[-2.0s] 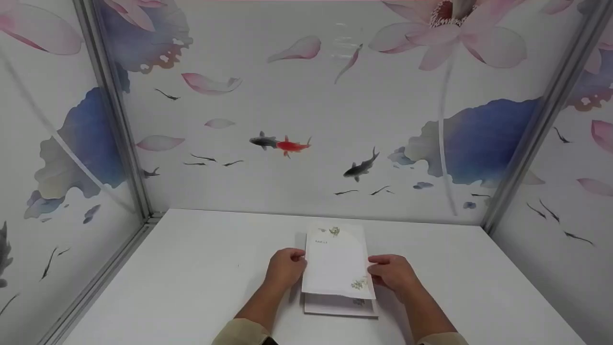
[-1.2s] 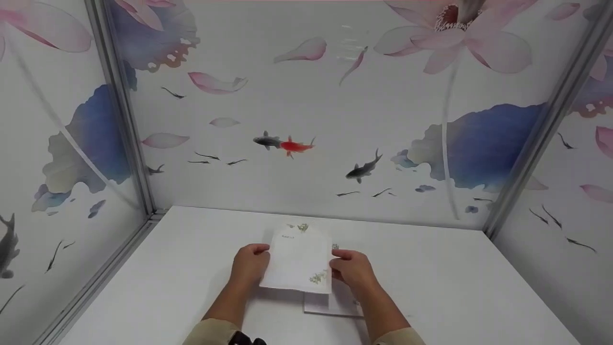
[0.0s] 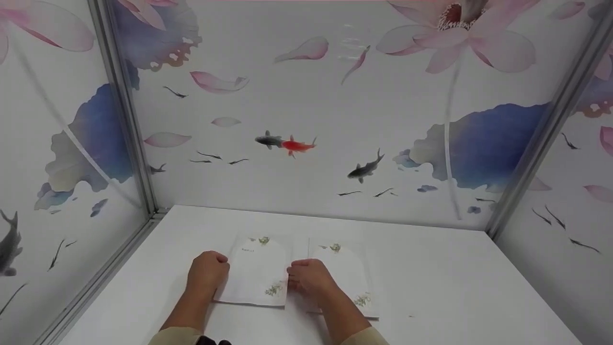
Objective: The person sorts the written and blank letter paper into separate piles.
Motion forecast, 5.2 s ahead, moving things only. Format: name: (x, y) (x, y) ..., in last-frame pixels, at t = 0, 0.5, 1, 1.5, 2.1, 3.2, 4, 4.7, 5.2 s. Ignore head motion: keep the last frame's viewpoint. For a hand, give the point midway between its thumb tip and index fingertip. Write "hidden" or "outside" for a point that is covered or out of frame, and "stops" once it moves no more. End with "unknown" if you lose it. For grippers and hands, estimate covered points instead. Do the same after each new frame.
left hand: (231, 263) (232, 261) (261, 251) (305, 251) (330, 258) (331, 281) (327, 274) (314, 260) (313, 263)
right hand: (295, 267) (297, 264) (320, 257) (364, 256) (362, 260) (357, 283) (361, 282) (372, 269) (375, 269)

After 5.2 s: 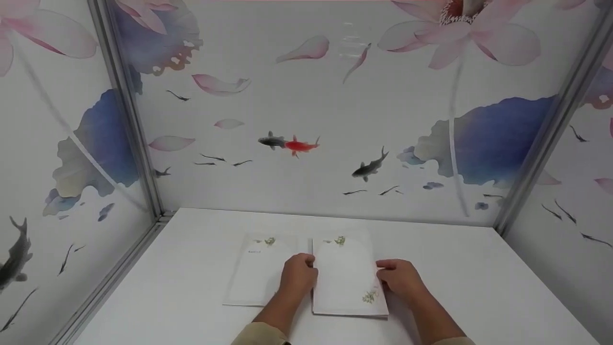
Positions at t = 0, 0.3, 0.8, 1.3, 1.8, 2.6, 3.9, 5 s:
blank floral letter sheet: (347, 272) (359, 269) (399, 274) (429, 283) (430, 290) (435, 283) stops
left hand: (320, 263) (331, 260) (371, 271) (400, 283) (402, 288) (397, 279) (329, 257) (334, 282)
right hand: (381, 268) (395, 266) (435, 273) (467, 285) (467, 288) (460, 269) (364, 265) (367, 287)

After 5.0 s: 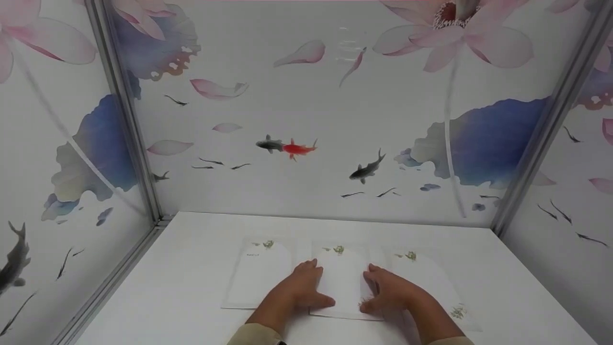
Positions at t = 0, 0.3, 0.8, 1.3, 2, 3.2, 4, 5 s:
blank floral letter sheet: (344, 281) (343, 281) (344, 278) (344, 278) (344, 276) (381, 272) (424, 277) (431, 286)
left hand: (333, 284) (332, 282) (328, 275) (328, 275) (319, 262) (350, 262) (395, 285) (404, 297)
right hand: (366, 289) (365, 288) (368, 283) (368, 283) (377, 269) (415, 267) (458, 278) (461, 286)

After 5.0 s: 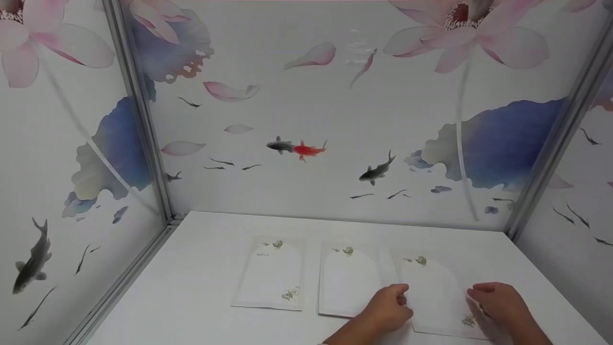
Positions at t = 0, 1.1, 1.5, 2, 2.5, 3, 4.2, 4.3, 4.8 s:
left hand: (414, 299) (341, 256) (332, 256) (335, 263) (341, 276) (342, 284) (342, 278) (341, 274) (326, 264)
right hand: (473, 290) (389, 260) (377, 261) (374, 271) (373, 286) (373, 290) (375, 284) (377, 280) (387, 273)

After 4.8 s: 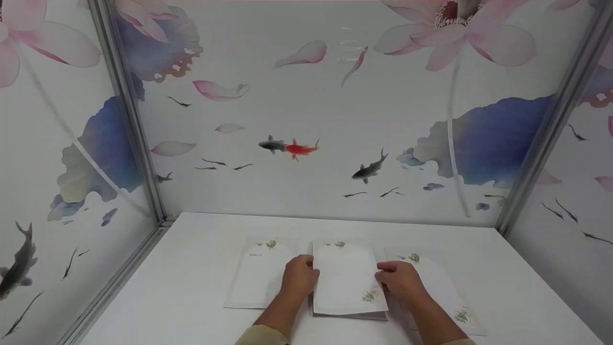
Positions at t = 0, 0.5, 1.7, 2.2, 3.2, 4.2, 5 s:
blank floral letter sheet: (347, 276) (347, 274) (424, 275) (431, 286) stops
left hand: (319, 263) (320, 262) (395, 281) (404, 288) (397, 280) (316, 245) (323, 257)
right hand: (381, 271) (382, 271) (458, 277) (467, 286) (453, 271) (374, 254) (368, 259)

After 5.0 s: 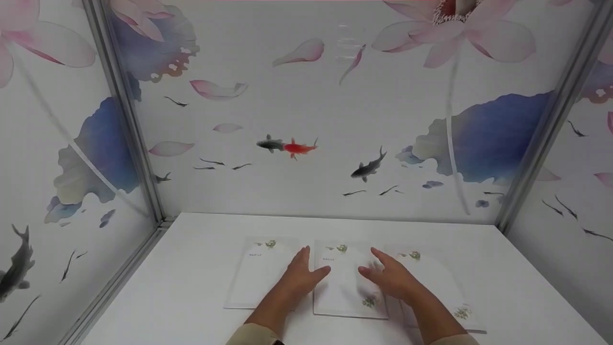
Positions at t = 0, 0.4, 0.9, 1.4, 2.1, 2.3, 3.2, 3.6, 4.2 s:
left hand: (322, 256) (326, 259) (333, 269) (336, 281) (332, 277) (332, 278) (323, 264) stops

